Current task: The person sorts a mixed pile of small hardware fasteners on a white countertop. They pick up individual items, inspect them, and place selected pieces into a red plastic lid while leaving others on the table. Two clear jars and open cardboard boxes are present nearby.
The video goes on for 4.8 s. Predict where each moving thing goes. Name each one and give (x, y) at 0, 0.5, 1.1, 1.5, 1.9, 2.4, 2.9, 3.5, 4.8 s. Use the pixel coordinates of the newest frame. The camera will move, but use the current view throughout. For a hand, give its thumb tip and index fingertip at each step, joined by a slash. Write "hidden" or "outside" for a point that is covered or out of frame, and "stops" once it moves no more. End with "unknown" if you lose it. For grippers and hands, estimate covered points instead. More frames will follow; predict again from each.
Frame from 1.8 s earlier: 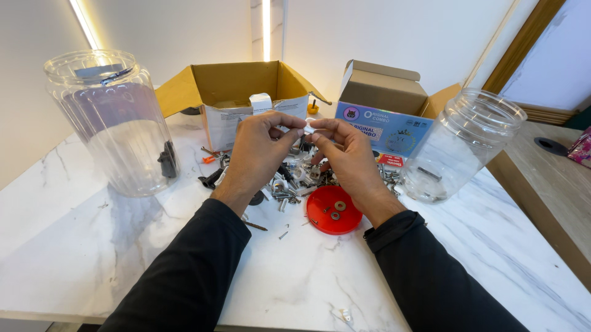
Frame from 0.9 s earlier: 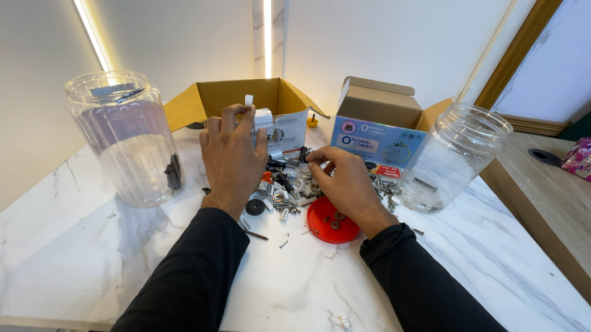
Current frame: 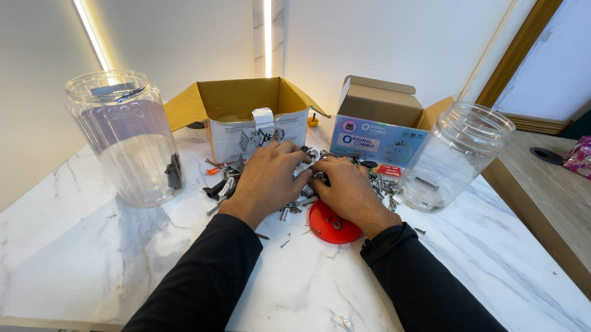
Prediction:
small white plastic clip: hidden hidden (313, 156) (314, 150) (316, 147) (249, 118) hidden hidden hidden
left hand: (309, 174)/(304, 164) (307, 178)/(305, 173) (309, 166)/(311, 153) (309, 154)/(310, 138) (311, 147)/(307, 144) (249, 119)/(244, 120) (244, 118)/(237, 112) (276, 134)/(273, 130) (279, 178)/(285, 167)
right hand: (313, 181)/(312, 174) (312, 182)/(312, 173) (317, 160)/(316, 153) (320, 151)/(320, 145) (325, 144)/(323, 141) (327, 144)/(325, 143) (315, 157)/(314, 153) (287, 234)/(285, 202) (296, 197)/(296, 188)

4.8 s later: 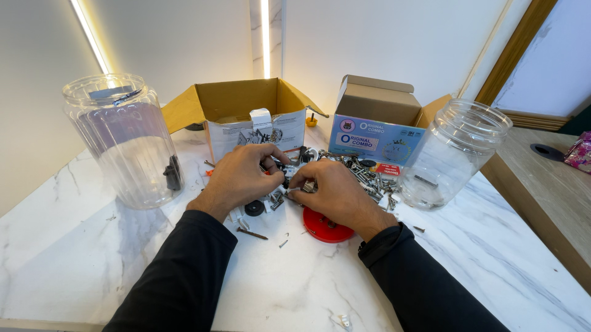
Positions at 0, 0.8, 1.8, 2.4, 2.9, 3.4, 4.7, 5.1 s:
small white plastic clip: hidden hidden (285, 177) (284, 156) (299, 156) (304, 154) hidden hidden
left hand: (277, 177)/(283, 166) (288, 201)/(283, 187) (285, 184)/(281, 175) (287, 163)/(284, 156) (296, 154)/(298, 143) (300, 152)/(304, 142) (241, 113)/(239, 108) (300, 162)/(299, 156)
right hand: (294, 196)/(293, 187) (315, 163)/(313, 151) (313, 163)/(309, 151) (309, 162)/(303, 149) (303, 161)/(299, 153) (303, 158)/(300, 153) (305, 171)/(303, 167) (305, 186)/(308, 177)

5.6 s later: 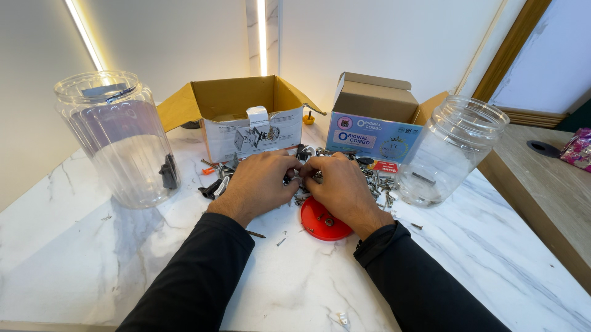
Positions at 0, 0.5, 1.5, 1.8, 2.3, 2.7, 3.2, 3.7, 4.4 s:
small white plastic piece: hidden hidden hidden (279, 122) (233, 108) hidden hidden hidden hidden
left hand: (293, 184)/(295, 173) (296, 186)/(296, 176) (309, 156)/(312, 150) (276, 129)/(272, 119) (231, 113)/(227, 107) (254, 125)/(255, 118) (291, 195)/(291, 179) (297, 213)/(302, 199) (308, 181)/(308, 174)
right hand: (304, 180)/(305, 176) (308, 185)/(308, 179) (311, 148)/(316, 139) (310, 147)/(314, 141) (306, 159)/(307, 152) (305, 175)/(302, 166) (325, 161)/(317, 156) (325, 162)/(314, 158) (318, 165)/(310, 159)

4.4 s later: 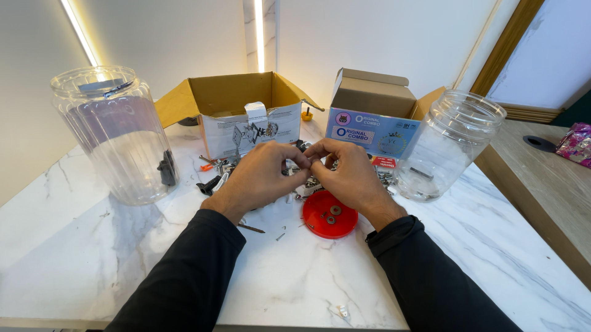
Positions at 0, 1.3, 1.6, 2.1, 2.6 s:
small dark screw: (310, 164) (322, 183) (326, 200) (323, 208) (315, 215)
left hand: (307, 177)/(306, 169) (305, 171)/(298, 169) (306, 192)/(305, 182) (321, 236)/(311, 191) (314, 190)/(311, 187)
right hand: (316, 161)/(308, 155) (324, 181)/(322, 173) (329, 202)/(324, 194) (328, 210)/(327, 202) (338, 182)/(337, 177)

